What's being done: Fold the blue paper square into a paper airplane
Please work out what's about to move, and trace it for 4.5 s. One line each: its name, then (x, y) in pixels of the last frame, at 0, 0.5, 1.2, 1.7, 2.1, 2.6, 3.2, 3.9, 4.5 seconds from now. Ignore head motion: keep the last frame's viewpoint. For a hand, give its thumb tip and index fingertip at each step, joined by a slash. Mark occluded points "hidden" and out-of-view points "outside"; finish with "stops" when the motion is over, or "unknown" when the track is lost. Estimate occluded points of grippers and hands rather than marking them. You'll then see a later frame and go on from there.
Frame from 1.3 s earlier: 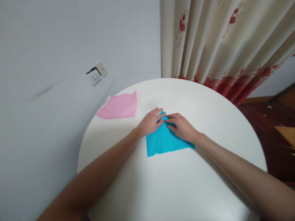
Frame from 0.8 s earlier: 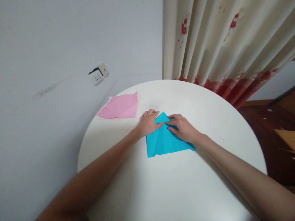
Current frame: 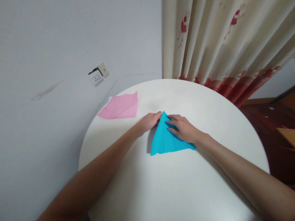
left hand: (162, 111)/(164, 122) (164, 121)/(167, 116) (166, 123)/(167, 117) (164, 125)/(165, 117) (164, 127)/(163, 114) (167, 136)/(165, 113) (168, 137)/(166, 115) (164, 137)/(162, 114) (166, 137)/(161, 119)
right hand: (169, 129)/(164, 123) (170, 128)/(165, 120) (169, 128)/(166, 117) (169, 129)/(165, 119) stops

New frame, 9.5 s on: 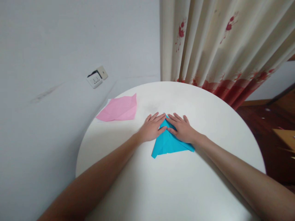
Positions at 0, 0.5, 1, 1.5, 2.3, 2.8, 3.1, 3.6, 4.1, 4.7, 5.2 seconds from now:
blue folded paper: (169, 139) (169, 140) (169, 140) (169, 139) (168, 140) (168, 140) (168, 140) (170, 142) (169, 145) (169, 150) (170, 154)

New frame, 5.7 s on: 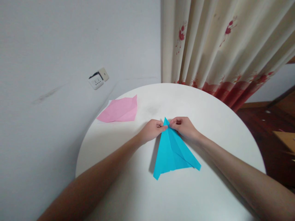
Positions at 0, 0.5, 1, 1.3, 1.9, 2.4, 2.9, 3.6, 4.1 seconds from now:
blue folded paper: (171, 152) (166, 154) (175, 147) (175, 149) (179, 145) (174, 137) (170, 133) (173, 127) (178, 124)
left hand: (169, 127)/(161, 133) (168, 122)/(163, 131) (169, 120)/(165, 128) (168, 118)/(165, 124) (163, 114)/(163, 119) (161, 114)/(160, 118) (154, 109)/(155, 113) (154, 109)/(152, 110) (154, 114)/(157, 112)
right hand: (169, 126)/(170, 125) (165, 124)/(169, 126) (166, 124)/(168, 125) (164, 128)/(169, 129) (164, 133)/(167, 134) (165, 136)/(165, 126) (167, 138)/(167, 129) (174, 131)/(175, 125) (181, 120)/(181, 116)

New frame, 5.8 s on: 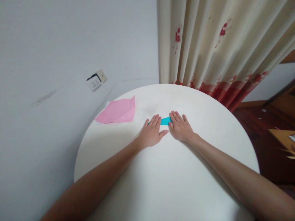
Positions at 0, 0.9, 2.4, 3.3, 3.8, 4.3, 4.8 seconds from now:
left hand: (167, 130)/(162, 118) (166, 132)/(165, 119) (164, 134)/(154, 121) (169, 132)/(166, 120) stops
right hand: (170, 122)/(171, 113) (166, 126)/(163, 116) (166, 125)/(166, 115) (170, 122)/(170, 114) (181, 113)/(184, 106) (166, 123)/(170, 115) (179, 116)/(181, 108)

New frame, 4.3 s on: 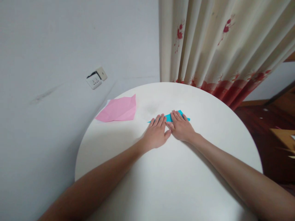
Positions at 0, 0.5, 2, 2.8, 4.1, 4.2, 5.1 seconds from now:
right hand: (168, 122)/(171, 113) (181, 115)/(183, 106) (171, 121)/(170, 113) (171, 121)/(170, 113) (169, 125)/(168, 115) (169, 125)/(168, 115) (176, 119)/(177, 111)

